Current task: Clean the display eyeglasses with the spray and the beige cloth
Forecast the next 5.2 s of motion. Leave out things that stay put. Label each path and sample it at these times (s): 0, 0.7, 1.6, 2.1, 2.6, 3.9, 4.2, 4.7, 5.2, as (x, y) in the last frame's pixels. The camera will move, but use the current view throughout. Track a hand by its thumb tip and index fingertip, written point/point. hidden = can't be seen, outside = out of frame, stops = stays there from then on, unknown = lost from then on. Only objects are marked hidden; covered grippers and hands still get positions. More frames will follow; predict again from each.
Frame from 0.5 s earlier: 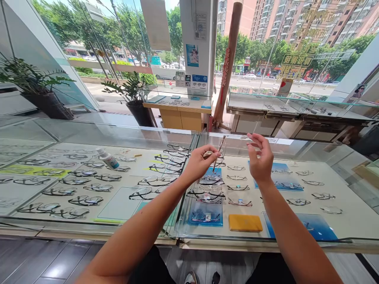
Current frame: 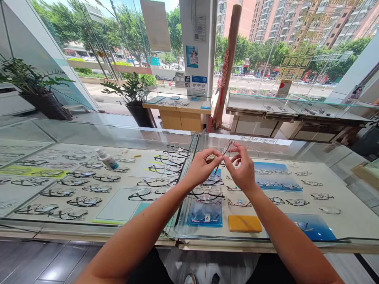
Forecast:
thin-framed clear eyeglasses: (223, 156) (203, 146) (219, 157) (237, 151) (241, 151) (220, 161) (218, 161) (218, 161) (226, 157)
beige cleaning cloth: (209, 160) (199, 165) (191, 173) (185, 172) stops
small spray bottle: (108, 160) (108, 160) (108, 160) (108, 160) (103, 164) (200, 154) (206, 159) (207, 159) (210, 161)
left hand: (225, 157)/(221, 161) (208, 140)/(203, 145) (204, 156)/(209, 150) (178, 143)/(176, 136) (121, 148)/(89, 152) (197, 135)/(204, 157) (211, 146)/(211, 160) (213, 147)/(213, 161) (217, 147)/(214, 164)
right hand: (225, 158)/(231, 145) (228, 157)/(228, 161) (225, 157)/(221, 151) (226, 157)/(222, 152) (229, 158)/(226, 154) (223, 157)/(216, 162) (220, 161)/(212, 167) (220, 163)/(212, 169) (229, 151)/(223, 154)

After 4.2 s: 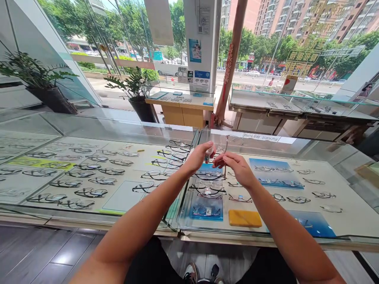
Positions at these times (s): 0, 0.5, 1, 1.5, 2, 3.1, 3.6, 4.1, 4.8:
thin-framed clear eyeglasses: (220, 156) (220, 156) (228, 153) (226, 156) (227, 157) (227, 153) (231, 152) (229, 155) (233, 155)
beige cleaning cloth: (187, 166) (187, 166) (187, 166) (187, 166) (187, 166) (187, 166) (187, 166) (187, 166) (191, 155)
small spray bottle: (208, 154) (209, 154) (212, 156) (220, 148) (222, 149) hidden hidden (148, 144) (150, 144)
left hand: (213, 141)/(213, 155) (215, 142)/(214, 156) (219, 143)/(216, 159) (221, 149)/(217, 151) (222, 150)/(220, 149) (221, 147)/(209, 160) unknown
right hand: (222, 156)/(214, 162) (222, 157)/(214, 164) (231, 147)/(225, 150) (227, 148)/(223, 149) (229, 148)/(225, 147) (229, 148)/(222, 148) (233, 147)/(226, 148) (232, 147)/(225, 149) (235, 146)/(228, 147)

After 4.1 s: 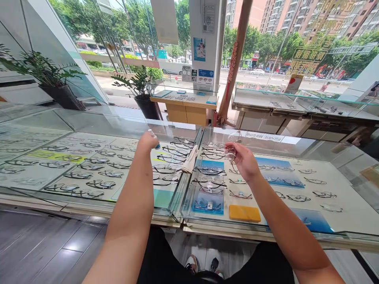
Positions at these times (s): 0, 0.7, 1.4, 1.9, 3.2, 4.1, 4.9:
thin-framed clear eyeglasses: (230, 151) (233, 150) (238, 144) (236, 148) (232, 151) (229, 153) (229, 152)
beige cleaning cloth: (190, 160) (194, 150) (217, 151) (224, 158) (223, 158) (219, 161) (220, 161)
left hand: (163, 141)/(156, 135) (194, 146)/(192, 149) (219, 141)/(215, 145) (227, 148)/(228, 154) (234, 151)/(231, 154) (229, 147)/(226, 160) (232, 149)/(233, 151)
right hand: (233, 144)/(227, 145) (236, 142)/(229, 144) (244, 139)/(236, 139) (237, 140)/(229, 142) (232, 144)/(225, 143) (232, 146)/(222, 147) (230, 149)/(225, 150)

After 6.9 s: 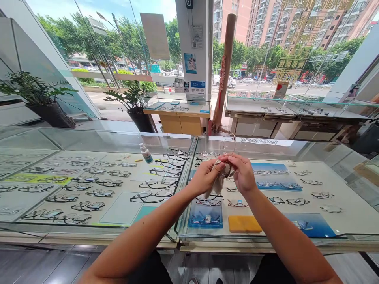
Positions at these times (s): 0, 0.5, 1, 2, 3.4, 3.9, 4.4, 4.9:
thin-framed clear eyeglasses: (229, 166) (225, 161) (230, 157) (219, 159) (217, 162) (215, 161) (217, 159) (218, 158)
beige cleaning cloth: (219, 176) (215, 169) (219, 174) (209, 166) (208, 165) (207, 168) (209, 163) (208, 167)
left hand: (227, 163)/(227, 171) (227, 163)/(228, 162) (223, 158)/(222, 168) (214, 153)/(214, 159) (219, 160)/(216, 157) (216, 151)/(212, 160) (221, 161)/(216, 157) (218, 156)/(218, 152)
right hand: (228, 157)/(221, 160) (225, 158)/(219, 159) (232, 150)/(227, 152) (222, 161)/(218, 167) (217, 164)/(215, 172) (215, 166)/(213, 174) (218, 164)/(215, 172) (217, 163)/(215, 172)

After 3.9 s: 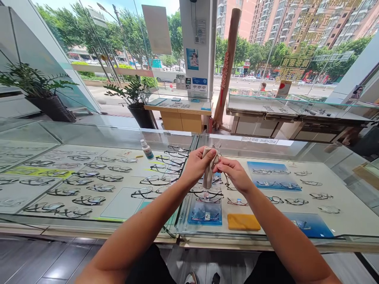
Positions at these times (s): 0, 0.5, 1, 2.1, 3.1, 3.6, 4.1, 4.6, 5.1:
thin-framed clear eyeglasses: (217, 160) (218, 157) (219, 157) (225, 155) (226, 157) (226, 155) (226, 160) (225, 159) (238, 144)
beige cleaning cloth: (208, 166) (210, 161) (209, 165) (210, 167) (216, 175) (219, 170) (215, 178) (215, 170) (206, 163)
left hand: (218, 149)/(214, 159) (223, 160)/(218, 156) (220, 155)/(219, 151) (215, 147)/(214, 157) (224, 160)/(224, 171) (231, 169)/(227, 169) (224, 157)/(225, 170) (230, 164)/(228, 164) (213, 144)/(217, 148)
right hand: (217, 165)/(214, 173) (219, 163)/(216, 170) (219, 162)/(216, 171) (228, 155)/(223, 160) (228, 154)/(223, 159) (229, 153)/(221, 158) (226, 156)/(217, 157) (226, 155)/(223, 160) (242, 142)/(240, 146)

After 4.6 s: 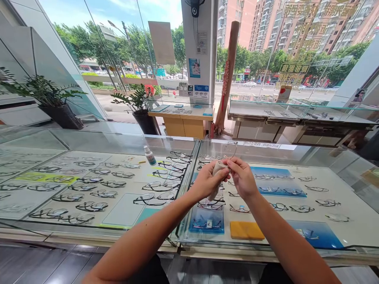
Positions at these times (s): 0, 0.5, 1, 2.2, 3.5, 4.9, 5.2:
thin-framed clear eyeglasses: (227, 164) (240, 149) (230, 122) (227, 97) (225, 103) stops
beige cleaning cloth: (217, 175) (208, 168) (209, 120) (178, 108) (185, 114) (188, 118) (189, 119)
left hand: (231, 169)/(229, 169) (215, 150)/(219, 153) (241, 148)/(231, 92) (212, 120)/(190, 82) (213, 115)/(197, 92) (212, 118)/(192, 87) (214, 115)/(195, 88)
right hand: (228, 161)/(224, 165) (243, 147)/(242, 152) (248, 128)/(247, 140) (239, 118)/(263, 83) (240, 117)/(249, 98) (242, 118)/(259, 85) (240, 117)/(256, 87)

